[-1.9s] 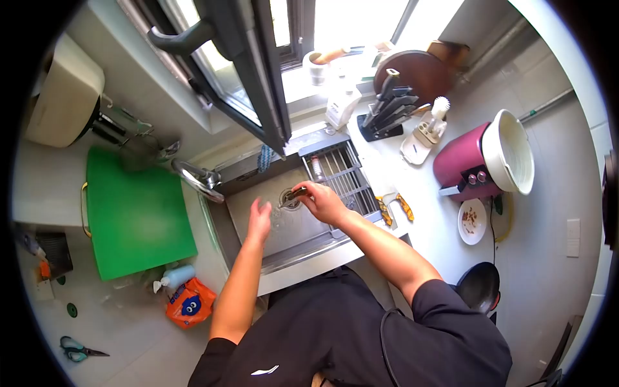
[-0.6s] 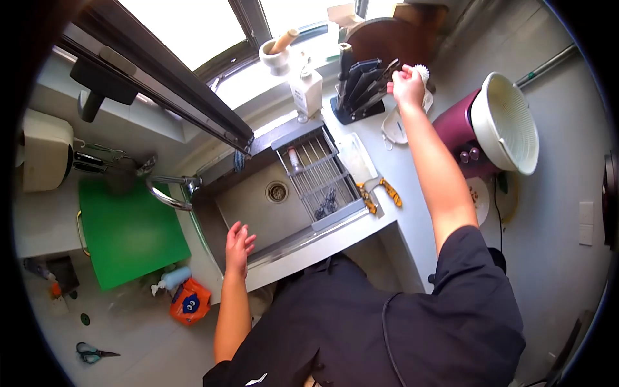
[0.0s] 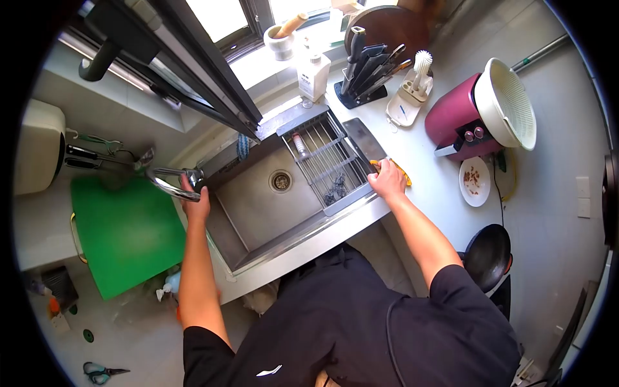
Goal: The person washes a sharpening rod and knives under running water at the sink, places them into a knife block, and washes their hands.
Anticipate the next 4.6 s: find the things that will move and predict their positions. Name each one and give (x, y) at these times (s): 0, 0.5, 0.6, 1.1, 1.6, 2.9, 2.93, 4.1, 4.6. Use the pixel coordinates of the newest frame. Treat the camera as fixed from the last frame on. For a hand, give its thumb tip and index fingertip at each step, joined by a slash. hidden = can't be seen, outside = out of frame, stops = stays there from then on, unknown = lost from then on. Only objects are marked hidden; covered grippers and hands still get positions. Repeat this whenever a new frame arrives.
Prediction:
kitchen knife with orange patterned handle: (369, 155) (261, 205) (247, 214) (243, 201) (245, 205) (239, 227) (239, 222) (246, 213) (240, 202)
left hand: (201, 185)/(180, 177) (253, 202)/(237, 195) (267, 199)/(251, 193) (262, 188)/(250, 185) (253, 184)/(245, 185) (223, 212)/(241, 218) (225, 213)/(242, 219) (235, 176)/(246, 183) (221, 204)/(234, 206)
right hand: (376, 174)/(382, 166) (275, 215)/(272, 221) (267, 220)/(264, 226) (260, 212)/(257, 218) (258, 209)/(255, 216) (227, 203)/(229, 190) (230, 196)/(233, 185) (245, 213)/(246, 206) (240, 200)/(239, 205)

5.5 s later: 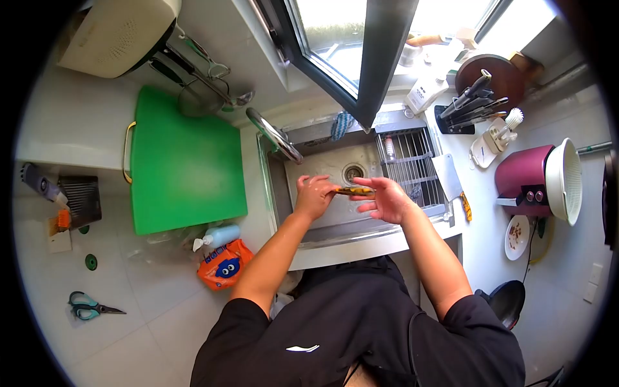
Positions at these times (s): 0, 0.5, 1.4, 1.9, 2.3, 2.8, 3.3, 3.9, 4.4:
kitchen knife with orange patterned handle: (342, 192) (366, 199) (520, 83) (520, 79) (510, 85) (492, 92) stops
cleaver with orange patterned handle: (452, 184) (452, 184) (452, 184) (452, 184) (452, 184) (452, 184) (442, 190) (386, 196) (385, 195)
gray metal drying rack: (410, 168) (410, 168) (410, 168) (410, 168) (410, 168) (410, 168) (411, 170) (388, 175) (404, 173)
left hand: (335, 192)/(339, 189) (358, 196)/(363, 191) (352, 220)/(342, 201) (354, 215)/(340, 199) (352, 221)/(338, 204) (327, 198)/(313, 182) (303, 157)/(292, 147) (319, 178)/(313, 171) (322, 181)/(319, 178)
right hand: (372, 184)/(355, 182) (363, 203)/(373, 187) (534, 75)/(536, 80) (536, 72)/(535, 76) (512, 77)/(517, 79) (485, 151)/(485, 152) (449, 221)/(453, 215) (403, 226)/(405, 214) (391, 213)/(394, 201)

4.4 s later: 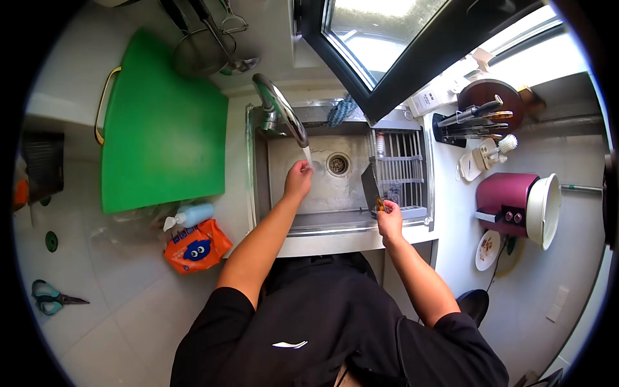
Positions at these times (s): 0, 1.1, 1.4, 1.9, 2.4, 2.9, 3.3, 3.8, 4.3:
cleaver with orange patterned handle: (373, 192) (316, 174) (313, 179) (314, 172) (297, 191) (306, 169) (317, 168) (320, 164) (320, 183)
left hand: (312, 168)/(309, 163) (331, 152)/(315, 151) (318, 144)/(309, 147) (314, 175)/(319, 178) (292, 167)/(305, 179) (308, 167)/(315, 177) (327, 167)/(331, 178) (320, 157)/(320, 157) (309, 127)/(310, 121)
right hand: (378, 211)/(382, 199) (330, 179)/(322, 183) (324, 184)/(316, 185) (316, 179)/(314, 181) (288, 167)/(292, 159) (309, 171)/(301, 177) (325, 174)/(318, 179) (328, 170)/(324, 175) (330, 185)/(329, 190)

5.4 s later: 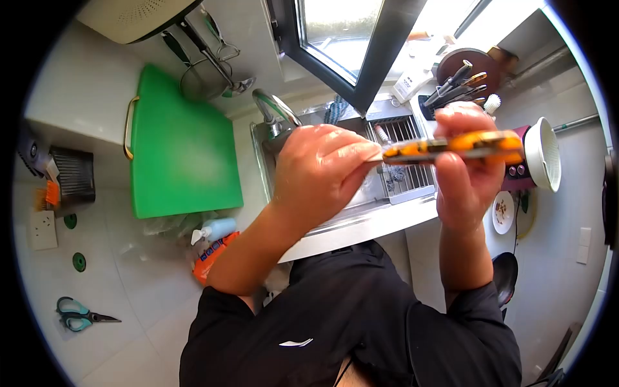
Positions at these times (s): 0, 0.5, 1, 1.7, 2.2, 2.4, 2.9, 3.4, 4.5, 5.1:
cleaver with orange patterned handle: (392, 154) (378, 175) (427, 152) (500, 52) (487, 56) (484, 59) (471, 64) stops
dark-framed casement window: (343, 41) (343, 41) (343, 41) (343, 41) (343, 41) (343, 41) (343, 41) (343, 41) (364, 19) (303, 11)
left hand: (368, 160)/(369, 152) (362, 184)/(362, 178) (392, 175)/(390, 160) (366, 225)/(344, 208) (368, 230)/(348, 213) (369, 231)/(349, 213) (366, 231)/(347, 213) (384, 196)/(367, 177) outside outside/(202, 7)
right hand: (431, 159)/(443, 116) (379, 183)/(387, 164) (438, 144)/(436, 140) (516, 33)/(513, 31) (496, 41)/(494, 41) (485, 44)/(484, 44) (469, 60)/(471, 56) (468, 69)/(471, 63) (406, 164)/(405, 161) (357, 125)/(356, 111)

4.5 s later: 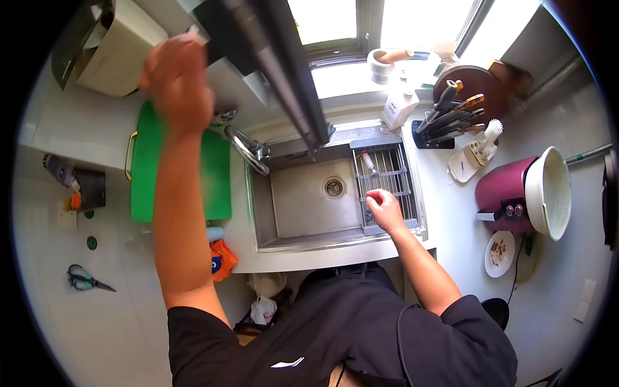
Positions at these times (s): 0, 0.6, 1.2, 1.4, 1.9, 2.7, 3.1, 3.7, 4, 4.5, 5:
dark-framed casement window: (271, 68) (225, 70) (249, 66) stops
blue striped dishcloth: (318, 144) (318, 144) (325, 190) (310, 199) (290, 185) (306, 194) (306, 194) (290, 189) (295, 188) (302, 186) (290, 184)
left hand: (210, 45)/(203, 43) (153, 92)/(147, 89) (238, 153)/(241, 152) (287, 170)/(283, 166) (283, 192)/(287, 192) (309, 183)/(312, 183) (309, 181)/(308, 187) (289, 187)/(300, 187) (300, 182)/(308, 185) (298, 173)/(305, 181) (292, 180)/(300, 184)
right hand: (369, 198)/(370, 195) (332, 155)/(332, 140) (330, 184)/(325, 183) (318, 188)/(309, 189) (286, 183)/(287, 184) (313, 188)/(317, 190) (310, 185)/(300, 185) (289, 182)/(292, 189) (295, 182)/(295, 182) (313, 181)/(300, 182) (287, 184)/(290, 188)

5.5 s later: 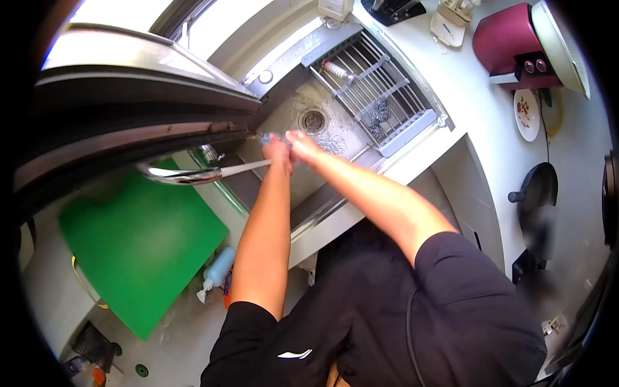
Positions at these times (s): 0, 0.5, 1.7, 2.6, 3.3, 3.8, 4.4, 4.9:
blue striped dishcloth: (273, 139) (269, 164) hidden hidden (297, 175) (295, 175) (297, 189) (314, 138)
white soap pump bottle: (336, 8) (336, 8) (336, 8) (336, 8) (336, 8) (336, 8) outside (496, 102)
left hand: (271, 133)/(279, 137) (238, 164)/(239, 159) (294, 148)/(313, 148) (272, 147)/(290, 153) (304, 177)/(306, 184) (299, 168)/(293, 153) (303, 187)/(294, 176) (319, 139)/(312, 129)
right hand: (284, 133)/(282, 143) (258, 155)/(257, 153) (288, 142)/(297, 140) (283, 152)/(266, 153) (313, 170)/(319, 157) (316, 159)/(318, 132) outside (498, 103)/(522, 100)

